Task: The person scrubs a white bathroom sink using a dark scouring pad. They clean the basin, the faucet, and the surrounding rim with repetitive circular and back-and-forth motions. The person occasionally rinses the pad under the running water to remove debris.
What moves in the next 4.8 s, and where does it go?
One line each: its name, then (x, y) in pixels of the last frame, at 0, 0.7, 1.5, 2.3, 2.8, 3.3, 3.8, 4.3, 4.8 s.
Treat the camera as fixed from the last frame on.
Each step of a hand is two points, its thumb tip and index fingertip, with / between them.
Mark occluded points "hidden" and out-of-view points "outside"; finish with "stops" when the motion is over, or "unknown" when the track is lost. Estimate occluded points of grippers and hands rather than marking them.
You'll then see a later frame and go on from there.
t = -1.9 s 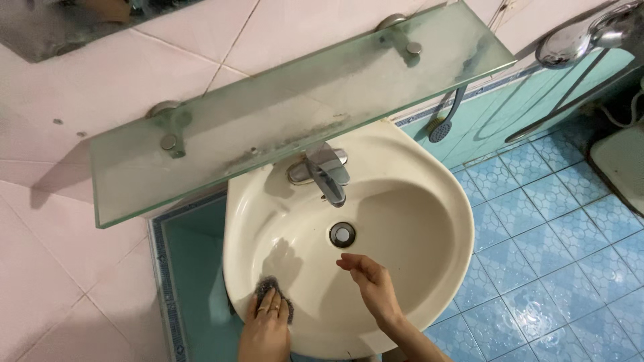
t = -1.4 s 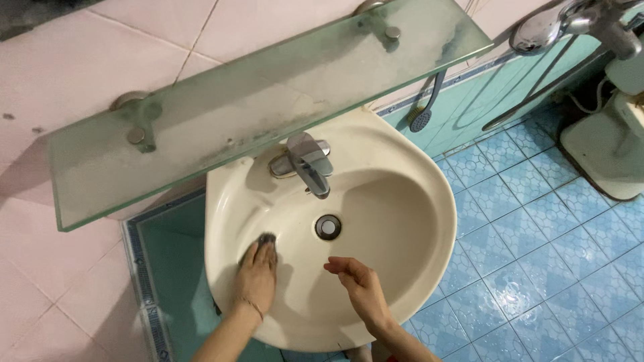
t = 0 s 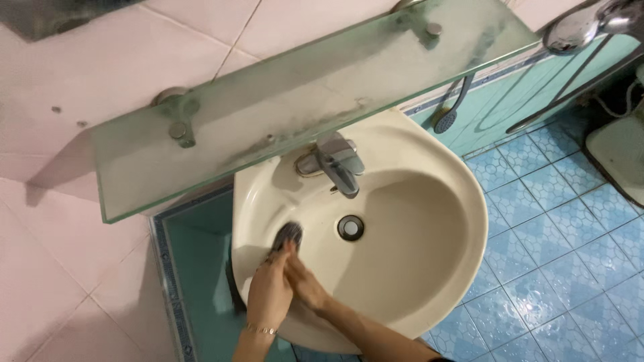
dark steel wool scouring pad: (288, 237) (325, 201) (350, 187) (397, 226) (372, 244) (393, 243) (404, 266) (421, 206) (426, 232)
left hand: (282, 271)/(286, 253) (302, 234)/(299, 216) (309, 244)/(299, 227) (352, 243)/(347, 231) (357, 254)/(352, 239) (361, 252)/(354, 236) (369, 246)/(363, 232) (378, 246)/(372, 233) (374, 238)/(369, 226)
right hand: (284, 266)/(277, 249) (309, 215)/(325, 198) (334, 192)/(339, 187) (396, 260)/(392, 232) (375, 272)/(364, 249) (404, 274)/(388, 251) (405, 292)/(401, 286) (430, 237)/(422, 222) (420, 270)/(421, 264)

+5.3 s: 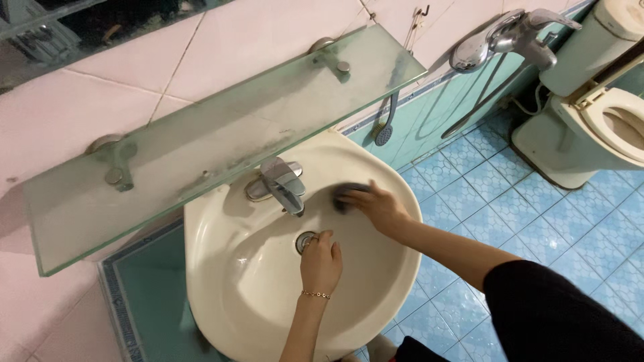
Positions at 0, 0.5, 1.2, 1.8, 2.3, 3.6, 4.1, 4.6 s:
dark steel wool scouring pad: (351, 196) (374, 211) (340, 176) (370, 200) (333, 197) (367, 174) (384, 176) (369, 291)
left hand: (337, 245)/(331, 234) (337, 244)/(331, 232) (333, 254)/(329, 244) (334, 257)/(329, 247) (335, 261)/(331, 252) (361, 221)/(353, 212) (363, 218)/(353, 213) (341, 236)/(329, 230)
right hand: (373, 212)/(349, 199) (386, 240)/(372, 217) (345, 209)/(331, 180) (378, 222)/(366, 203) (352, 213)/(330, 198) (378, 197)/(364, 178) (398, 197)/(382, 181) (395, 319)/(364, 308)

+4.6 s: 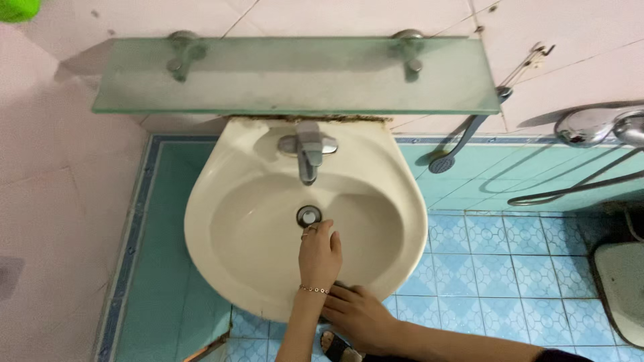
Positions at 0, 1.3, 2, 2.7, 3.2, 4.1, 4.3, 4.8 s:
dark steel wool scouring pad: (333, 297) (258, 164) (297, 156) (334, 148) (331, 120) (394, 165) (411, 227) (405, 200)
left hand: (336, 233)/(330, 222) (261, 240)/(250, 224) (258, 227)/(247, 212) (325, 210)/(314, 195) (338, 207)/(329, 193) (348, 206)/(338, 191) (350, 213)/(340, 199) (364, 244)/(354, 231)
right hand: (341, 336)/(320, 308) (269, 184)/(258, 161) (296, 315)/(277, 303) (340, 167)/(335, 149) (334, 138)/(331, 135) (406, 177)/(389, 164) (428, 238)/(405, 223) (418, 214)/(398, 197)

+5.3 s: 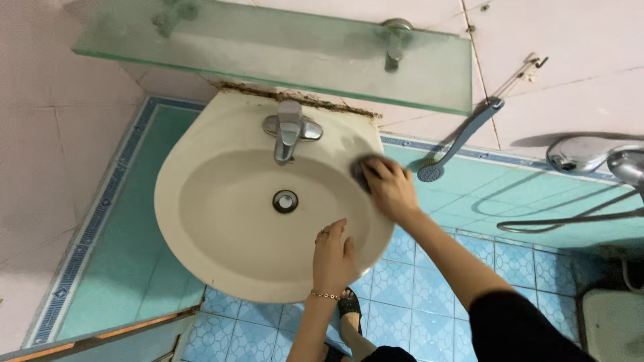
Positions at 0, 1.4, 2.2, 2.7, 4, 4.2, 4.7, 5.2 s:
dark steel wool scouring pad: (369, 171) (370, 200) (370, 199) (352, 150) (228, 264) (225, 255) (216, 233) (341, 237)
left hand: (349, 240)/(343, 222) (368, 233)/(366, 209) (346, 234)/(344, 218) (340, 237)/(337, 221) (265, 244)/(255, 226) (265, 245)/(259, 227) (257, 229)/(250, 213) (270, 231)/(265, 215)
right hand: (372, 183)/(362, 166) (371, 230)/(367, 205) (371, 224)/(367, 200) (350, 172)/(348, 149) (257, 292)/(249, 279) (291, 302)/(281, 288) (247, 284)/(241, 270) (344, 250)/(335, 235)

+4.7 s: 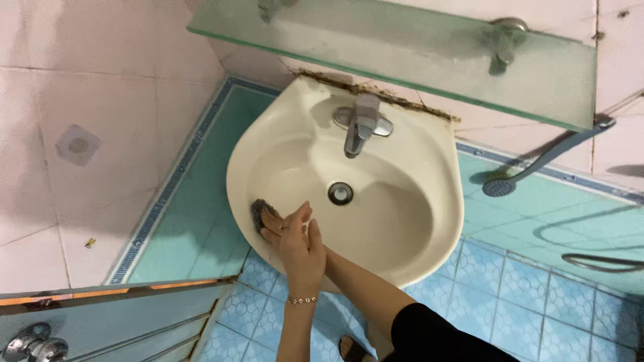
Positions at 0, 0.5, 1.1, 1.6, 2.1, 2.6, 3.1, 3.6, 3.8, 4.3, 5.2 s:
dark steel wool scouring pad: (266, 216) (387, 240) (354, 209) (340, 212) (387, 228) (405, 217) (393, 173) (407, 159) (410, 164) (382, 256) (353, 189)
left hand: (313, 221)/(308, 204) (325, 225)/(321, 208) (323, 225)/(320, 209) (329, 223)/(325, 206) (329, 223)/(326, 208) (328, 224)/(325, 209) (342, 223)/(339, 209) (348, 223)/(346, 207) (349, 223)/(347, 208) (338, 222)/(335, 207) (328, 210)/(324, 198)
right hand: (288, 270)/(283, 256) (389, 254)/(381, 237) (358, 231)/(352, 208) (336, 227)/(342, 209) (390, 251)/(389, 233) (413, 239)/(415, 231) (411, 193)/(388, 183) (422, 183)/(404, 164) (418, 184)/(406, 161) (391, 270)/(384, 261) (352, 212)/(344, 191)

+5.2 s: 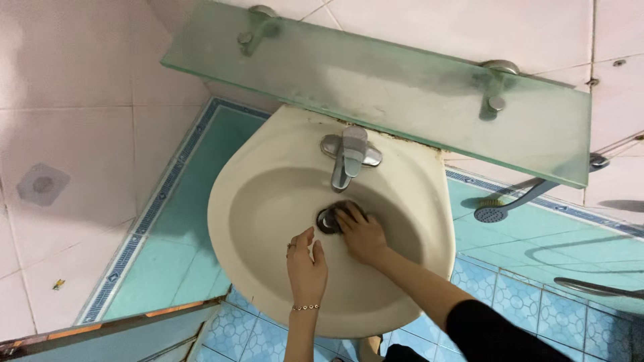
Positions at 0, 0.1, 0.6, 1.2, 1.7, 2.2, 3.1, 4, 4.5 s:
dark steel wool scouring pad: (345, 215) (334, 215) (340, 218) (334, 219) (335, 224) (353, 225) (368, 241) (292, 207) (304, 208)
left hand: (318, 244)/(313, 231) (320, 242)/(316, 227) (324, 239)/(319, 226) (322, 241)/(318, 227) (313, 232)/(313, 219) (310, 229)/(311, 218) (320, 230)/(323, 221) (304, 218)/(306, 208) (300, 216)/(303, 206)
right hand: (344, 239)/(336, 217) (331, 240)/(328, 219) (340, 242)/(337, 219) (332, 245)/(330, 218) (329, 248)/(332, 223) (346, 248)/(348, 222) (351, 262)/(367, 243) (285, 249)/(293, 223) (287, 246)/(301, 222)

